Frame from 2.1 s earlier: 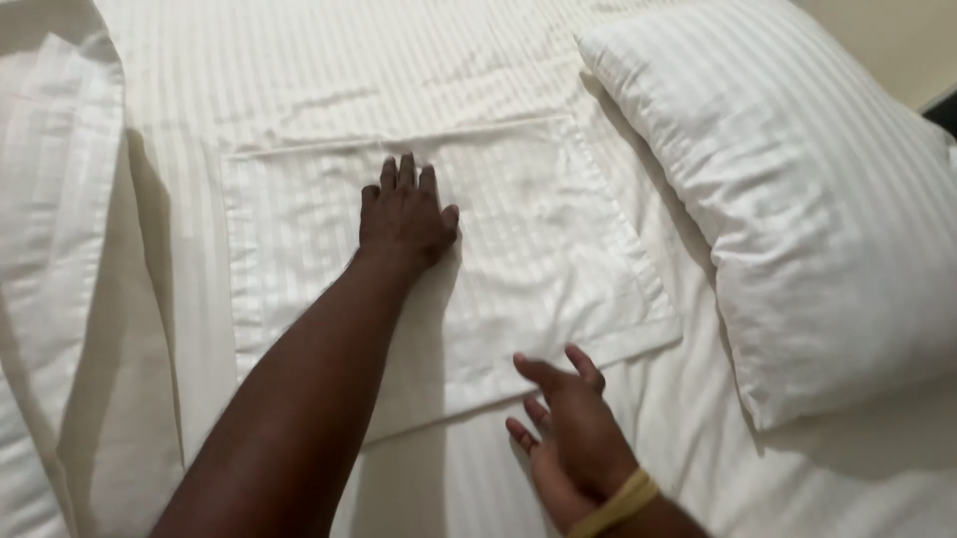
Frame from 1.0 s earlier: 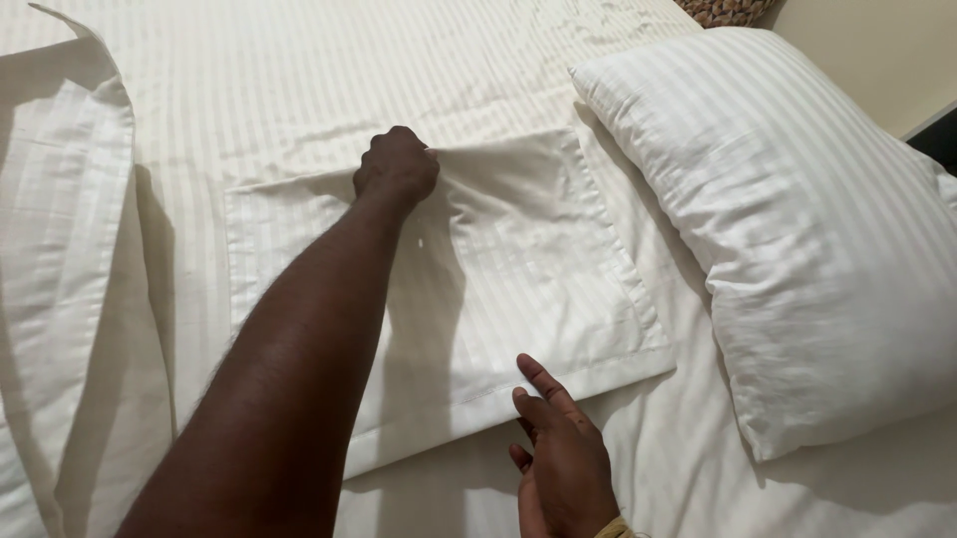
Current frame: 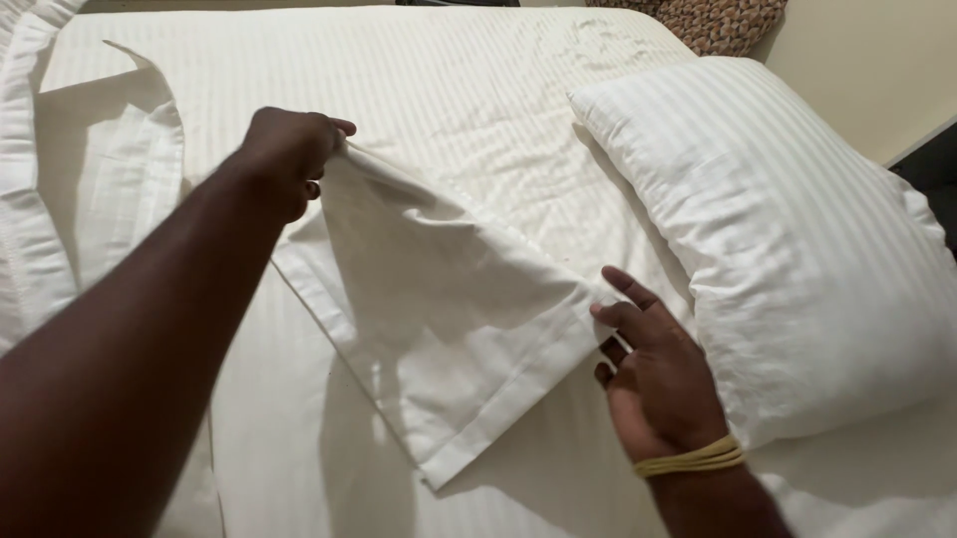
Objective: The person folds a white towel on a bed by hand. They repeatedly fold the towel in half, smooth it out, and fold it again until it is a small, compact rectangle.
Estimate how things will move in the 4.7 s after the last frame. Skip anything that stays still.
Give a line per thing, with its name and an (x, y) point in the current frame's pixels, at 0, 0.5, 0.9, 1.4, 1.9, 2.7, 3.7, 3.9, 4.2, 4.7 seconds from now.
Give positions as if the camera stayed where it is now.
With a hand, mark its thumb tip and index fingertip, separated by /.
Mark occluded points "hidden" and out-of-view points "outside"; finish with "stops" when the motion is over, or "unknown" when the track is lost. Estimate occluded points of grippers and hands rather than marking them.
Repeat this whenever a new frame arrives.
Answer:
white striped towel: (441, 291) (483, 303) (484, 336) (491, 342) (497, 342) (491, 342) (483, 329) (482, 317) (481, 294) (453, 219)
left hand: (324, 159)/(356, 134) (281, 187)/(287, 174) (229, 271)/(235, 236) (267, 335)/(265, 275) (263, 329)/(248, 298) (243, 331)/(234, 298) (218, 323)/(222, 298) (224, 291)/(234, 287) (223, 245)/(246, 248) (268, 155)/(265, 169)
right hand: (606, 312)/(603, 274) (674, 267)/(662, 234) (691, 257)/(683, 225) (719, 241)/(713, 215) (686, 303)/(696, 220) (681, 294)/(696, 247) (726, 240)/(727, 229) (730, 227)/(711, 224) (721, 201)/(697, 200) (615, 106)/(606, 124)

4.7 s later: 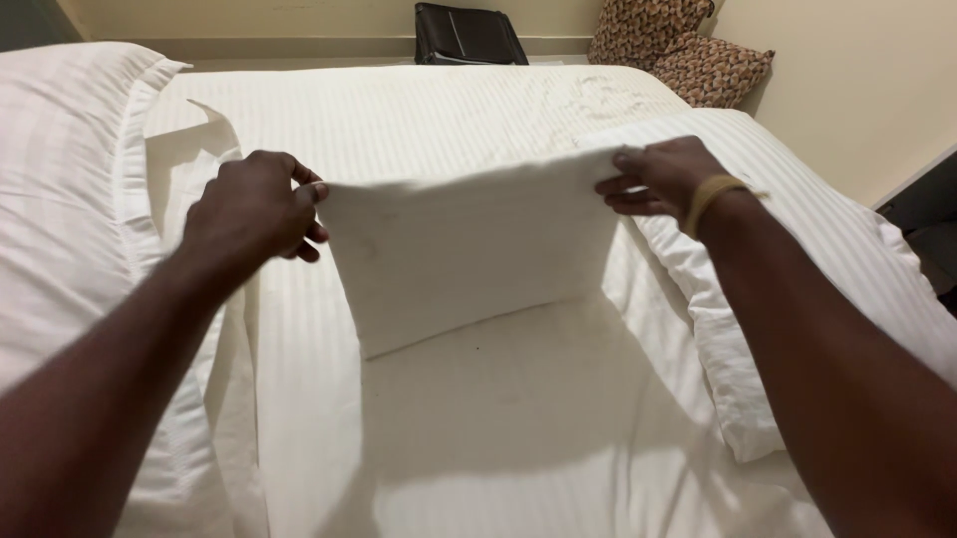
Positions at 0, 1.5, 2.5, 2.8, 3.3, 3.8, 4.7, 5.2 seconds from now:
white striped towel: (476, 247) (473, 308) (472, 326) stops
left hand: (325, 191)/(318, 202) (347, 430)/(349, 424) (448, 369)/(422, 320) (447, 368)/(413, 317) (435, 359)/(412, 315) (435, 361)/(412, 315) (450, 362)/(418, 306) (457, 295)/(414, 273)
right hand: (619, 150)/(611, 165) (599, 341)/(595, 320) (460, 401)/(458, 347) (459, 407)/(464, 352) (434, 357)/(434, 314) (432, 352)/(449, 305) (442, 318)/(456, 272) (448, 318)/(453, 272)

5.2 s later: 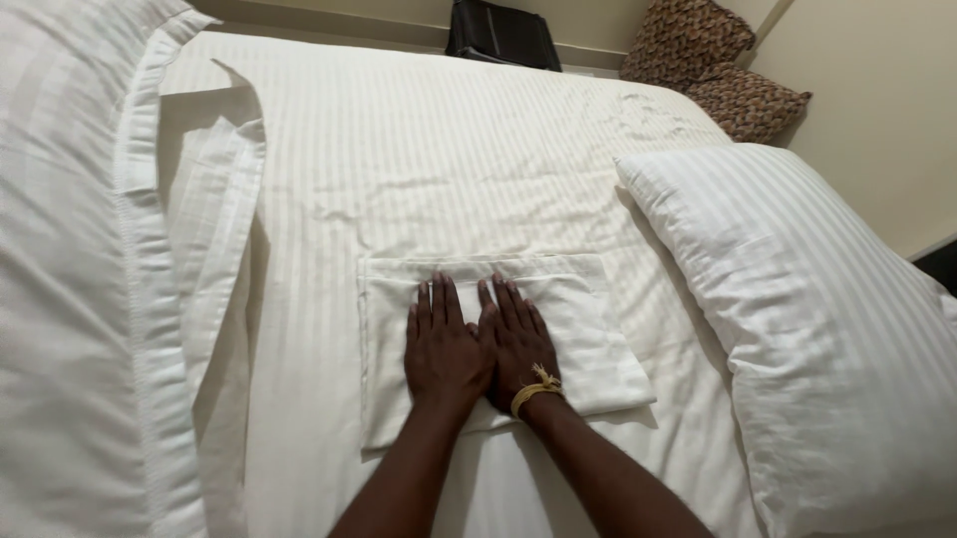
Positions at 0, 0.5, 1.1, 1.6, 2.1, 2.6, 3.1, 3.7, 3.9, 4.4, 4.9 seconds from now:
left hand: (489, 306)/(442, 276) (477, 336)/(422, 302) (460, 346)/(412, 303) (441, 321)/(387, 283) (465, 324)/(427, 280) (478, 331)/(429, 278) (473, 331)/(432, 274) stops
right hand: (475, 329)/(485, 280) (472, 330)/(485, 283) (471, 326)/(483, 280) (472, 327)/(486, 281) (471, 332)/(484, 282) (489, 335)/(498, 289) (486, 319)/(507, 273) (494, 312)/(520, 264) (500, 327)/(524, 278) (509, 299)/(536, 254) (528, 324)/(554, 278)

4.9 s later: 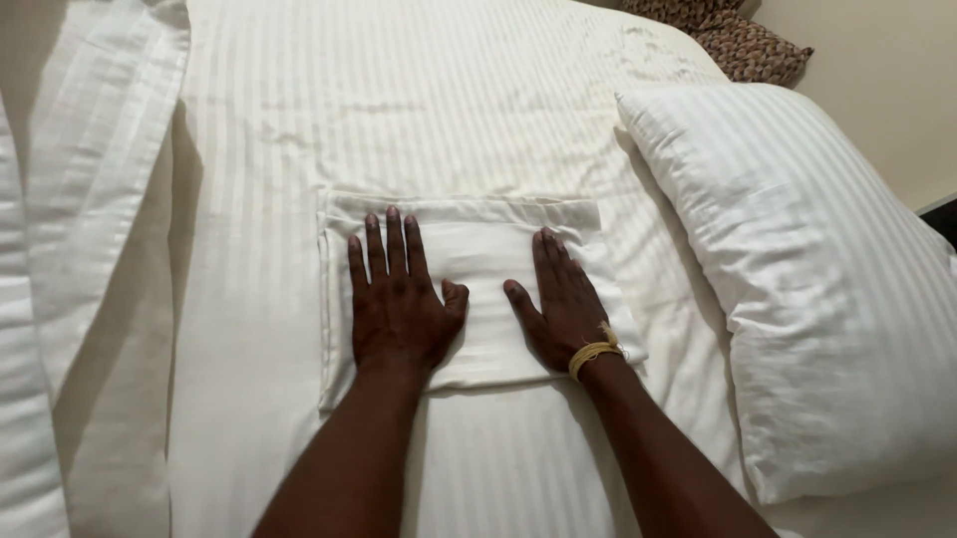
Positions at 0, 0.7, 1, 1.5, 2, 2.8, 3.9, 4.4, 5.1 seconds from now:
left hand: (449, 283)/(402, 212) (445, 286)/(399, 215) (445, 293)/(400, 224) (447, 289)/(401, 220) (447, 286)/(401, 215) (476, 303)/(450, 250) (443, 300)/(387, 237) (442, 305)/(385, 234) (443, 262)/(364, 212)
right hand: (509, 284)/(542, 232) (527, 283)/(555, 234) (540, 258)/(559, 215) (558, 286)/(581, 245) (550, 264)/(588, 223) (480, 317)/(496, 263) (476, 305)/(501, 249) (460, 286)/(512, 223) (489, 256)/(532, 203)

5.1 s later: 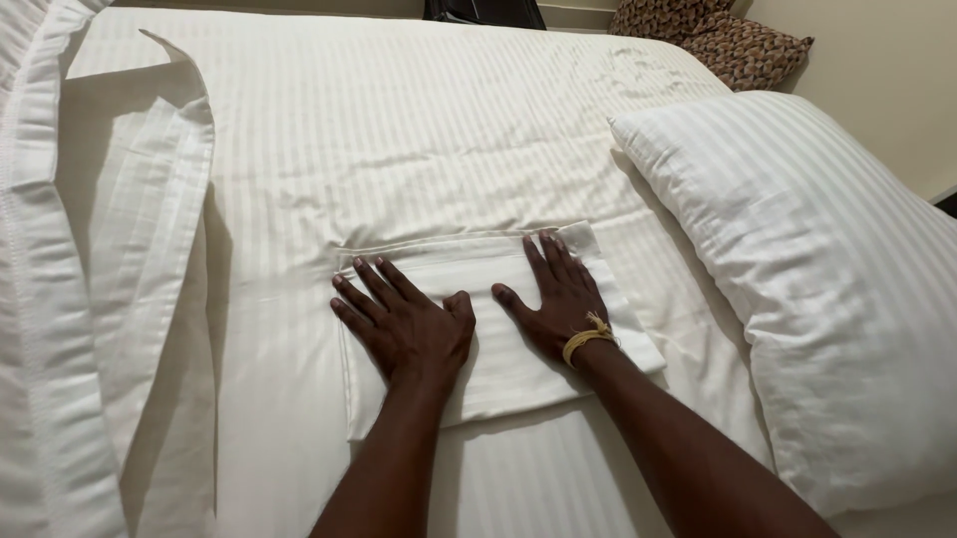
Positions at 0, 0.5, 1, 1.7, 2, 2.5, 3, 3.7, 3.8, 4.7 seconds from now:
left hand: (452, 298)/(375, 260) (481, 306)/(458, 248) (473, 296)/(447, 240) (474, 303)/(470, 251) (478, 302)/(470, 249) (482, 318)/(442, 255) (479, 323)/(431, 263) (427, 478)/(382, 385) (413, 484)/(375, 395) (345, 452)/(355, 421)
right hand: (494, 289)/(531, 234) (498, 286)/(529, 233) (499, 282)/(531, 229) (488, 304)/(485, 254) (486, 288)/(493, 238) (522, 297)/(542, 243) (498, 308)/(518, 251) (610, 379)/(614, 326) (619, 399)/(624, 347) (640, 399)/(636, 361)

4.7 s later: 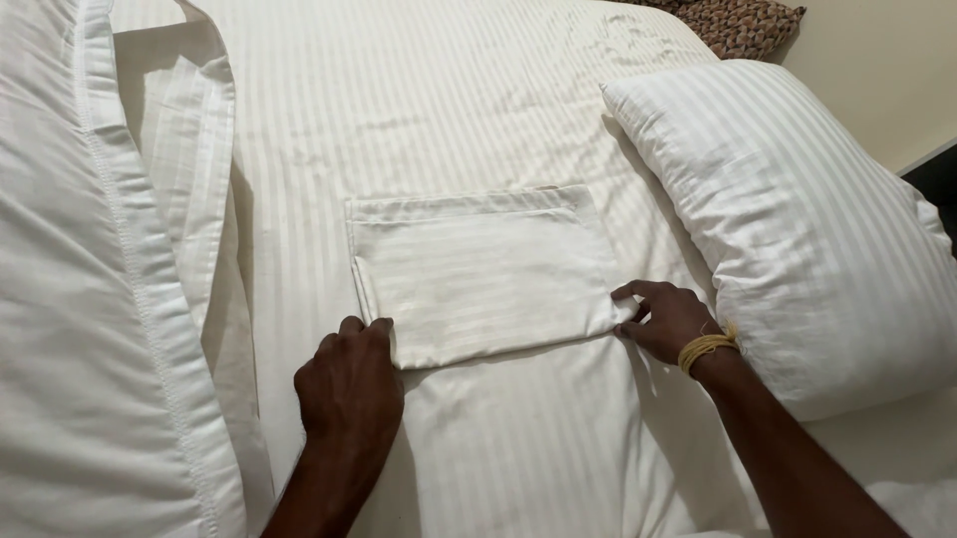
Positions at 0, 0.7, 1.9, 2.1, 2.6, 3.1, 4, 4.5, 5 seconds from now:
white striped towel: (483, 275) (483, 277) (496, 245) (504, 240) (531, 246) (554, 304) (555, 298) (523, 268) (491, 259)
left hand: (371, 363)/(377, 340) (388, 370)/(384, 344) (378, 283)/(383, 271) (379, 278)/(387, 255) (365, 253)/(360, 236) (351, 283)/(330, 263) (322, 298)/(308, 272) (332, 211)/(326, 201) (372, 167)/(375, 170)
right hand: (618, 333)/(617, 302) (628, 320)/(634, 310) (666, 236)/(661, 232) (676, 230)/(675, 223) (731, 204)/(736, 193) (810, 212)/(807, 215) (830, 224)/(825, 224) (711, 160)/(715, 156) (585, 165)/(586, 168)

